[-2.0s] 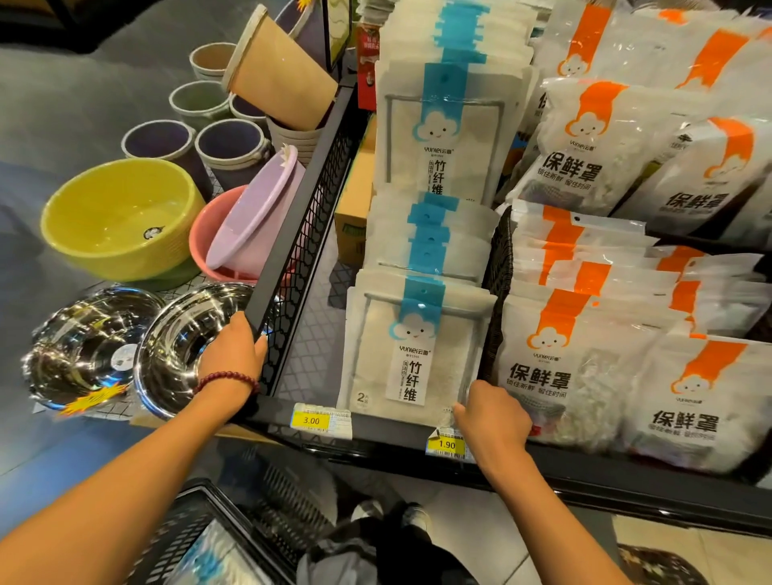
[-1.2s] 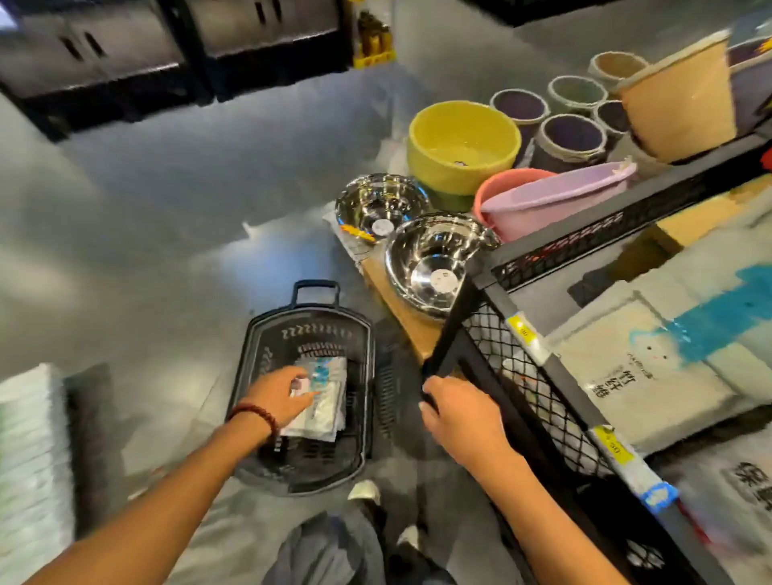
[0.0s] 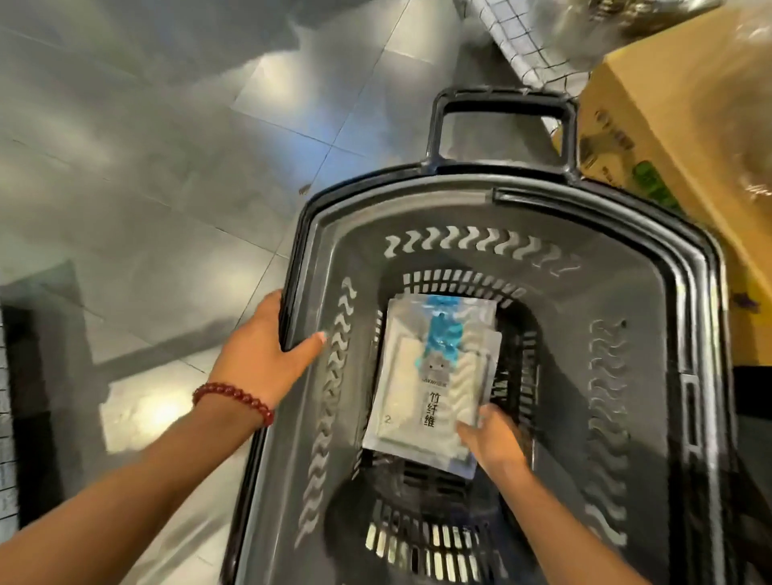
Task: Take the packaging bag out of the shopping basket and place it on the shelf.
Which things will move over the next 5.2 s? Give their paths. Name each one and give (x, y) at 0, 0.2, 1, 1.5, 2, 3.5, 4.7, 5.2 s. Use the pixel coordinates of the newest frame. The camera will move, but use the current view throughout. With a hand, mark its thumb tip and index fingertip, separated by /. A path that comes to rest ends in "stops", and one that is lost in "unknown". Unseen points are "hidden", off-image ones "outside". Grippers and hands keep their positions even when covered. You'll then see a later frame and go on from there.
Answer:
white and blue dishcloth packet: (432, 388) (435, 392) (456, 375) (355, 318) (323, 313) hidden hidden hidden
white and blue dishcloth packet: hidden hidden hidden (473, 341) (453, 371) (449, 381) (311, 312) (299, 312)
white and blue dishcloth packet: hidden hidden hidden hidden hidden hidden (461, 358) (440, 368)
left hand: (327, 326)/(297, 283) (325, 324)/(304, 308) (349, 340)/(268, 254) (328, 333)/(305, 320) (311, 342)/(298, 299) unknown
right hand: (456, 421)/(470, 428) (439, 419)/(466, 414) (495, 415)/(501, 383) (453, 358)/(446, 353) (450, 404)/(468, 396) (473, 403)/(479, 394) (366, 358)/(373, 349) (440, 401)/(464, 397)

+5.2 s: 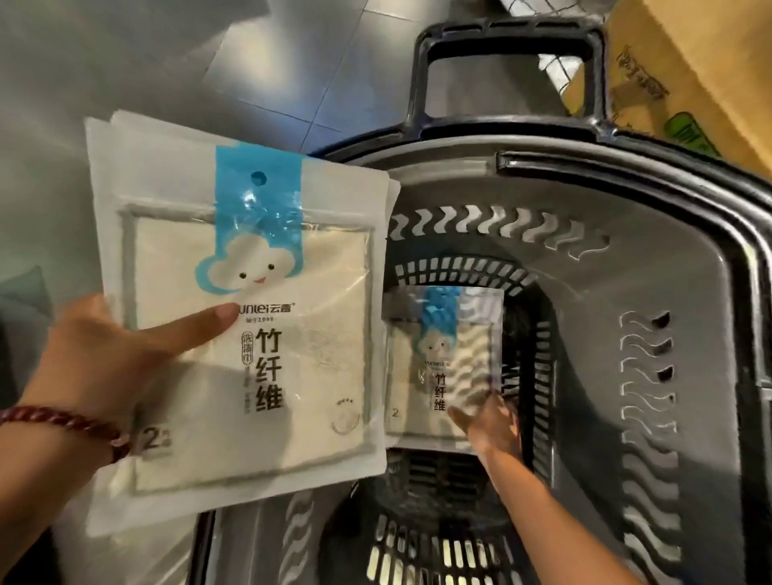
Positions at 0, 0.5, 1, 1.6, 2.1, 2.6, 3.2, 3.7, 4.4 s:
white and blue dishcloth packet: (254, 325) (246, 324) (252, 328) (180, 344) hidden hidden hidden hidden hidden
white and blue dishcloth packet: (443, 369) (448, 378) (506, 359) (343, 326) (328, 365) (360, 365) (356, 363) (356, 363) hidden
white and blue dishcloth packet: hidden hidden hidden hidden (480, 349) (476, 363) (472, 370) (469, 376) (574, 380)
right hand: (445, 405)/(472, 399) (492, 416)/(494, 408) (577, 430)/(588, 381) (440, 365)/(436, 312) (475, 391)/(464, 392) (441, 411)/(476, 403) (462, 400)/(474, 392) (478, 412)/(474, 413) (664, 463)/(663, 413)

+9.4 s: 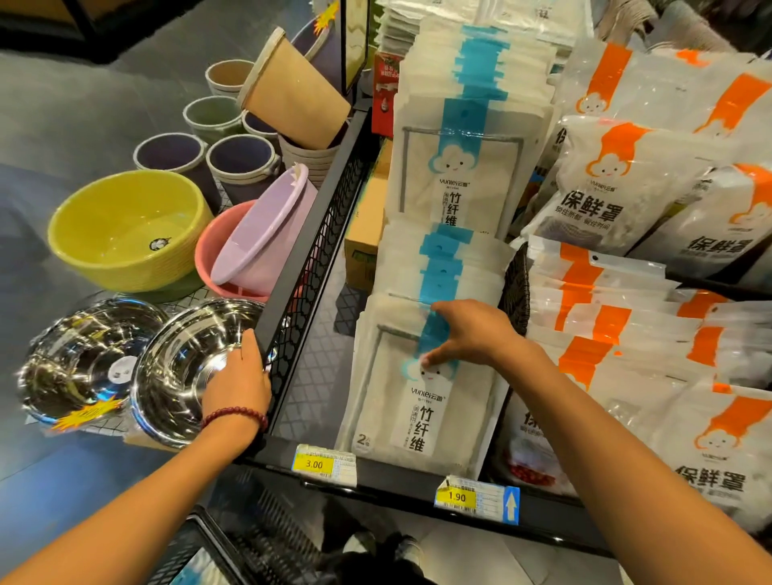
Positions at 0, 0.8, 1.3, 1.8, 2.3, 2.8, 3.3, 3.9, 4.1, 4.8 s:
white and blue dishcloth packet: (425, 388) (423, 392) (429, 385) (427, 386) (428, 388) (428, 386) (426, 390) (427, 377) (428, 355) (426, 390)
stack of white and blue dishcloth packets: (440, 265) (440, 265) (447, 255) (439, 266) (442, 261) (446, 262) (444, 272) (445, 261) (447, 252) (438, 291)
left hand: (262, 373)/(249, 338) (287, 363)/(253, 329) (414, 422)/(360, 338) (407, 424)/(361, 366) (407, 427)/(360, 374) (406, 426)/(361, 375) (400, 437)/(361, 366) (406, 410)/(367, 354) (407, 375)/(367, 326) (405, 387)/(363, 321)
right hand: (417, 360)/(435, 325) (406, 362)/(422, 324) (413, 286)/(436, 291) (432, 294)/(439, 259) (402, 279)/(416, 300) (400, 345)/(408, 329) (404, 360)/(405, 329) (402, 346)/(410, 302) (406, 330)/(412, 280) (401, 299)/(426, 278)

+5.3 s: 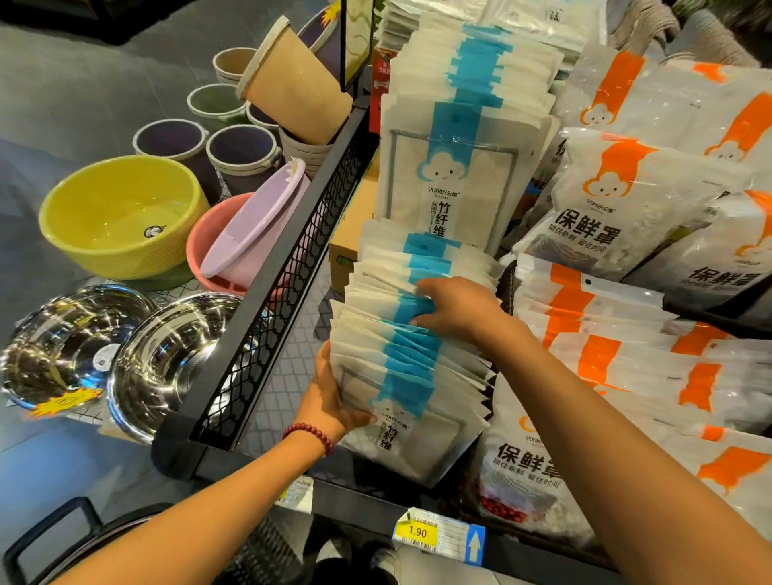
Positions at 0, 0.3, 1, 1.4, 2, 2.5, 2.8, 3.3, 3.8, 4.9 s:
left hand: (389, 420)/(345, 348) (387, 400)/(352, 343) (330, 417)/(313, 378) outside outside outside outside outside outside outside
right hand: (408, 315)/(414, 291) (419, 311)/(417, 290) (398, 354)/(401, 322) outside outside outside outside outside outside outside

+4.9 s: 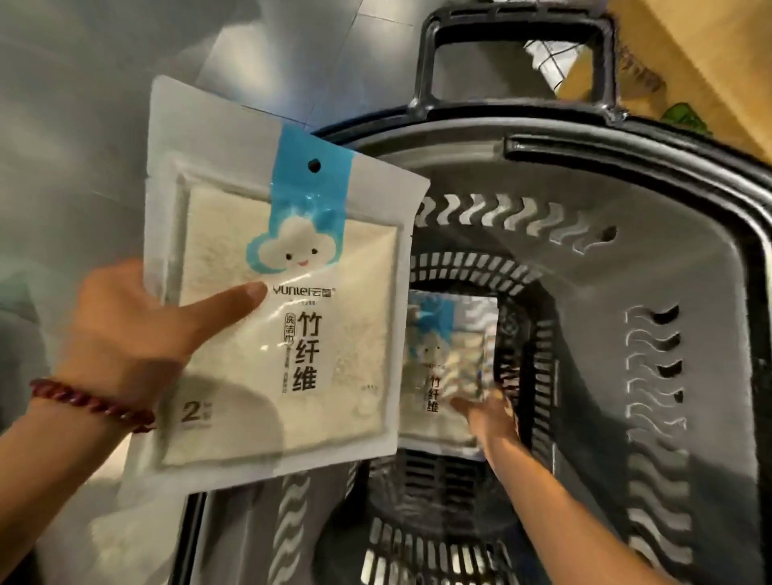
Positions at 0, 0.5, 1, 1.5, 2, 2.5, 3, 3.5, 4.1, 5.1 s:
white and blue dishcloth packet: (280, 302) (282, 303) (325, 323) hidden hidden hidden hidden hidden hidden hidden
white and blue dishcloth packet: (444, 374) (444, 380) (629, 326) (428, 404) (399, 465) (407, 454) (418, 459) (405, 485) (330, 449) (354, 395)
white and blue dishcloth packet: hidden hidden (421, 371) (421, 371) (421, 371) (452, 324) (551, 347) hidden hidden hidden
left hand: (274, 295)/(247, 267) (271, 295)/(241, 270) (310, 291)/(300, 280) (410, 375)/(388, 358) (392, 456)/(377, 432) (396, 446)/(379, 428) (404, 439)/(390, 411) (381, 450)/(368, 425) (327, 395)/(315, 386) (375, 393)/(368, 424)
right hand: (430, 392)/(467, 390) (454, 384)/(470, 369) (665, 366)/(727, 326) (486, 393)/(480, 359) (474, 406)/(497, 388) (468, 394)/(479, 391) (516, 384)/(513, 388) (682, 441)/(683, 401) (668, 457)/(680, 447) (477, 408)/(447, 409)

